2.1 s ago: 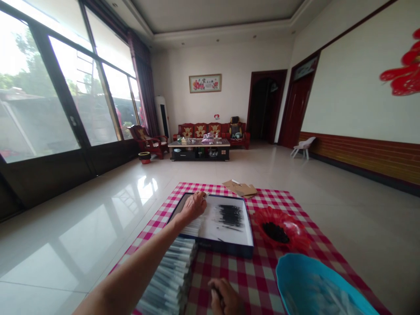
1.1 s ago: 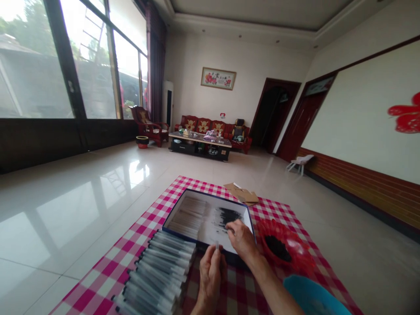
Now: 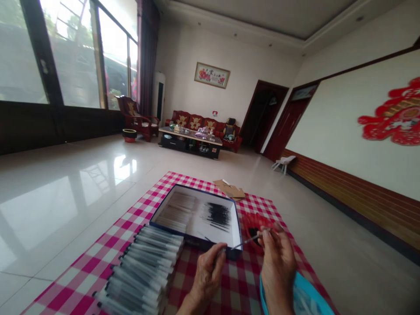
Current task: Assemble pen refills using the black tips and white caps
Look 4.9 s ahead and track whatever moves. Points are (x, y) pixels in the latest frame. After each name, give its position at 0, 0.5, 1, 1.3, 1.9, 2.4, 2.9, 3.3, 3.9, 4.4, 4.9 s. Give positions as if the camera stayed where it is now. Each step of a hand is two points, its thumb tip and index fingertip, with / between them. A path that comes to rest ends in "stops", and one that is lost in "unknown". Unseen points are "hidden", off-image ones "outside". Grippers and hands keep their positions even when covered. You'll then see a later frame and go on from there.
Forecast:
translucent pen barrel: (222, 252) (227, 259) (225, 253) (222, 253) (220, 253) (222, 251) (222, 252) (221, 250) (221, 250) (224, 250) (220, 258)
thin black ink refill: (246, 242) (245, 248) (233, 246) hidden hidden hidden hidden hidden hidden hidden hidden
small black pen tip: hidden hidden hidden hidden hidden hidden hidden hidden (253, 231) (238, 249) (237, 257)
left hand: (224, 255)/(228, 247) (228, 264)/(234, 253) (226, 260)/(230, 248) (225, 258)/(229, 246) (224, 255)/(228, 245) (224, 253)/(228, 244) (224, 253)/(228, 244) (223, 253)/(227, 244) (224, 252)/(228, 245) (227, 255)/(233, 248) (229, 260)/(235, 254)
right hand: (265, 230)/(271, 223) (261, 238)/(265, 232) (239, 242)/(237, 235) (234, 245)/(229, 242) (256, 234)/(252, 228) (257, 239)/(255, 239) unknown

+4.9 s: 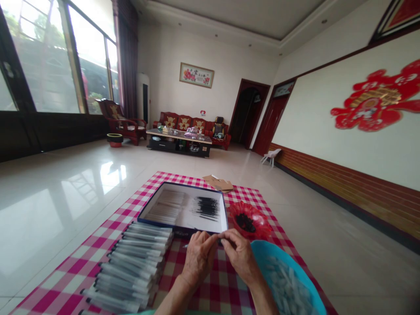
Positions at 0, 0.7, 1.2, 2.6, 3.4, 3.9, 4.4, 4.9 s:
translucent pen barrel: (207, 242) (206, 242) (206, 244) (210, 236) (198, 220) (229, 250) (231, 255) (231, 256)
translucent white pen cap: hidden hidden hidden hidden hidden hidden (254, 260) (250, 252)
left hand: (215, 242)/(221, 237) (215, 241)/(219, 241) (215, 240)/(218, 243) (217, 241)/(220, 237) (206, 226)/(203, 215) (225, 257)/(231, 248) (227, 258)/(233, 256) (228, 260)/(233, 260)
right hand: (223, 238)/(218, 237) (223, 238)/(221, 242) (226, 231)/(223, 243) (227, 228)/(222, 241) (223, 248)/(222, 261) (263, 278)/(256, 276) (258, 263)/(253, 261) (254, 251)/(250, 245)

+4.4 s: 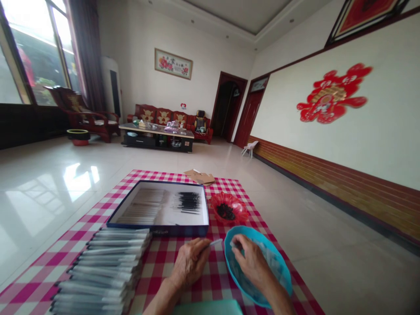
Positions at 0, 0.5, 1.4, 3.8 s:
translucent white pen cap: (233, 245) (229, 238) (222, 246) hidden
left hand: (207, 248)/(213, 245) (209, 250)/(213, 249) (211, 251)/(217, 251) (78, 312)/(88, 307)
right hand: (236, 247)/(232, 246) (232, 237)/(229, 232) (227, 241)/(228, 250) unknown

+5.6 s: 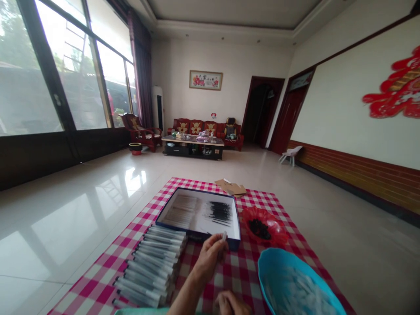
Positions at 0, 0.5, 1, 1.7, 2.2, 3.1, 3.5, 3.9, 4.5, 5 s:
translucent pen barrel: (222, 241) (216, 243) (217, 245) (236, 262) (235, 259) (231, 249) (230, 243) (230, 244) (233, 247) (228, 251)
thin black ink refill: hidden (216, 219) (216, 215) (257, 243) (257, 240) hidden hidden hidden hidden hidden
small black pen tip: hidden hidden hidden hidden hidden hidden hidden (254, 218) (251, 247) (246, 251)
left hand: (225, 237)/(227, 239) (217, 233)/(221, 235) (219, 237)/(224, 236) (239, 259)/(246, 255) (239, 259)/(245, 258) (234, 246)/(235, 246) (232, 243)/(235, 242) (232, 243)/(235, 243) (237, 250)/(244, 246) (237, 253)/(245, 249)

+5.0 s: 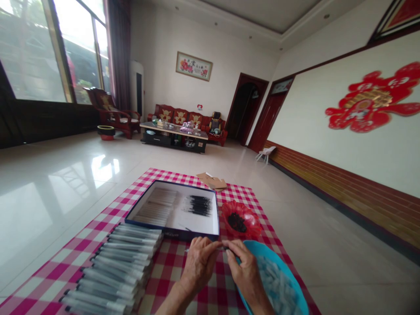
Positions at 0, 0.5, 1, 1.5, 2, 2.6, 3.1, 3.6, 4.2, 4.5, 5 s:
translucent pen barrel: (207, 248) (207, 249) (209, 251) (208, 250) (209, 251) (209, 246) (201, 232) (212, 242) (209, 268) (201, 268) (205, 274)
translucent white pen cap: hidden hidden hidden hidden hidden hidden hidden hidden hidden (238, 254) (217, 268)
left hand: (216, 250)/(223, 245) (216, 248)/(220, 247) (219, 250)/(224, 252) (218, 251)/(223, 252) (220, 251)/(223, 253) (219, 249)/(224, 250) (204, 230)/(204, 225) (216, 246)/(217, 241) (216, 271)/(214, 272) (210, 270)/(212, 261) (208, 278)/(213, 274)
right hand: (229, 249)/(221, 243) (227, 250)/(224, 247) (229, 246)/(229, 257) (230, 248)/(227, 254) (229, 249)/(228, 256) (228, 244)/(229, 260) (212, 245)/(201, 270) (250, 271)/(245, 276) (249, 270)/(244, 273) (238, 258)/(233, 257) (225, 265)/(216, 262)

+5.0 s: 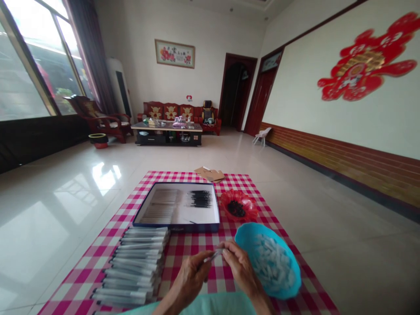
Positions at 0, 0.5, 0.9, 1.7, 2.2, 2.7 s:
translucent pen barrel: (209, 258) (204, 266) (203, 271) (199, 271) (200, 266) (201, 263)
translucent white pen cap: (219, 252) (213, 258) (210, 261) (206, 262) stops
left hand: (212, 261)/(217, 257) (205, 267)/(203, 286) (204, 270)/(201, 289) (200, 271)/(198, 290) (195, 271)/(199, 276) (197, 273)/(202, 265)
right hand: (225, 248)/(218, 247) (217, 253)/(212, 251) (214, 256)/(209, 249) (209, 257)/(206, 260) (210, 255)/(209, 256) (210, 254)/(210, 254)

